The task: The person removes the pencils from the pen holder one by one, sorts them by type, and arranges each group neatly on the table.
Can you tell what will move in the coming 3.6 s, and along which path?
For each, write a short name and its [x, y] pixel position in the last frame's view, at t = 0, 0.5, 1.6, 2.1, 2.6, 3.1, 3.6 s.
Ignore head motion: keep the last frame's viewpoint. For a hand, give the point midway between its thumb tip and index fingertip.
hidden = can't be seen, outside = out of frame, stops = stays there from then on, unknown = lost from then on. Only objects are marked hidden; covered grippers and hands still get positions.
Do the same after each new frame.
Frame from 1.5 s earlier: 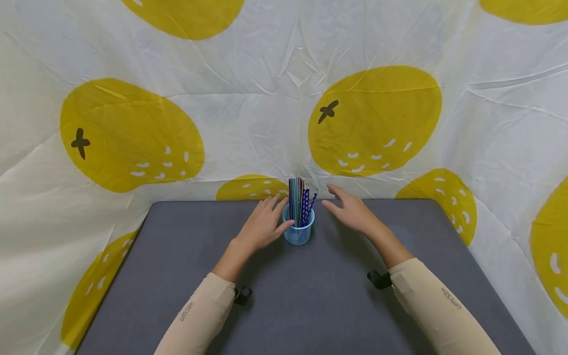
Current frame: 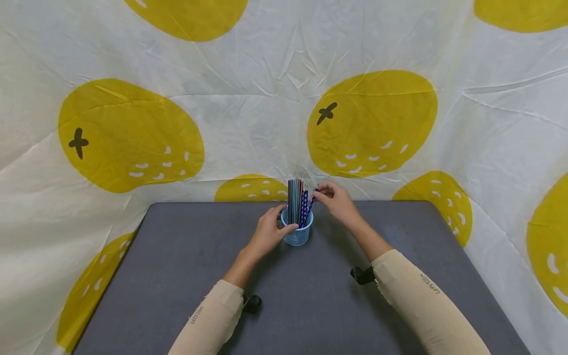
blue dotted pencil: [310, 208] [318, 193] [336, 224] [332, 235] [329, 240] stops
right hand: [321, 192] [333, 170] [341, 199] [335, 212] [331, 218] [331, 223] [330, 224]

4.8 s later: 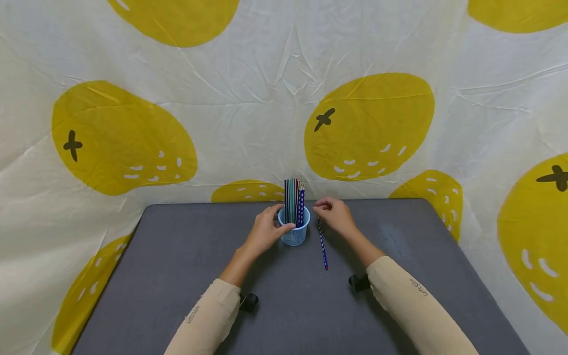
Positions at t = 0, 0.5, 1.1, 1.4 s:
right hand: [321, 208] [310, 194] [310, 194] [313, 189]

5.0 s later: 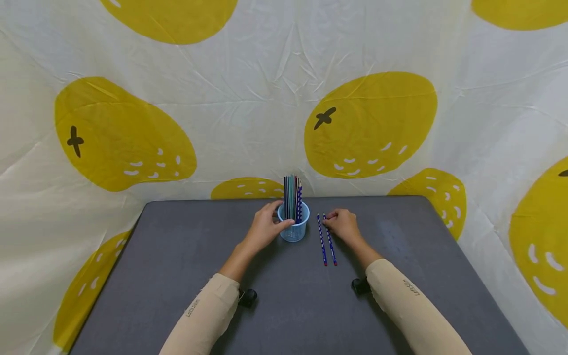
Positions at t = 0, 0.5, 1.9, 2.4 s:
right hand: [331, 222] [332, 222] [310, 192] [307, 191]

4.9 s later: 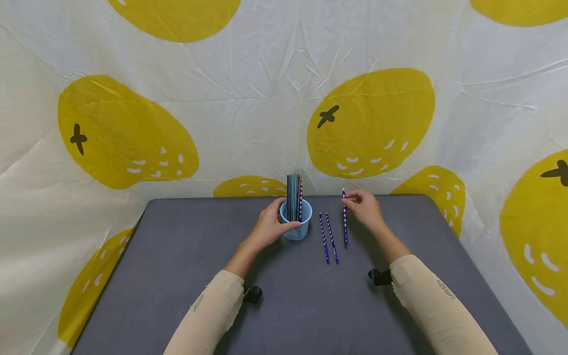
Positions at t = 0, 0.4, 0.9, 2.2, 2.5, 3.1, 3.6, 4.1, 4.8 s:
blue dotted pencil: [344, 217] [344, 233] [342, 236] stops
right hand: [351, 199] [347, 215] [343, 220] [342, 222] [342, 223] [342, 216] [323, 195] [308, 192] [309, 188]

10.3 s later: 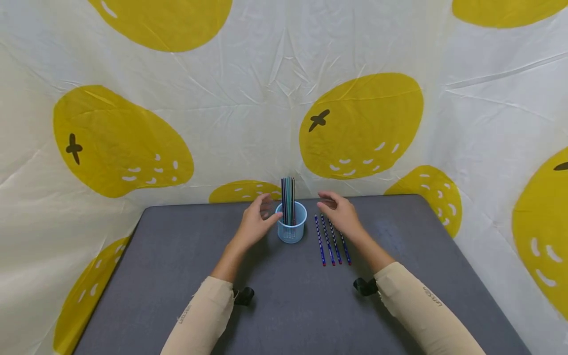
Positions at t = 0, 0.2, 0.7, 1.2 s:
left hand: [281, 204] [275, 197] [277, 189] [286, 188]
right hand: [325, 199] [317, 203] [307, 211] [307, 209]

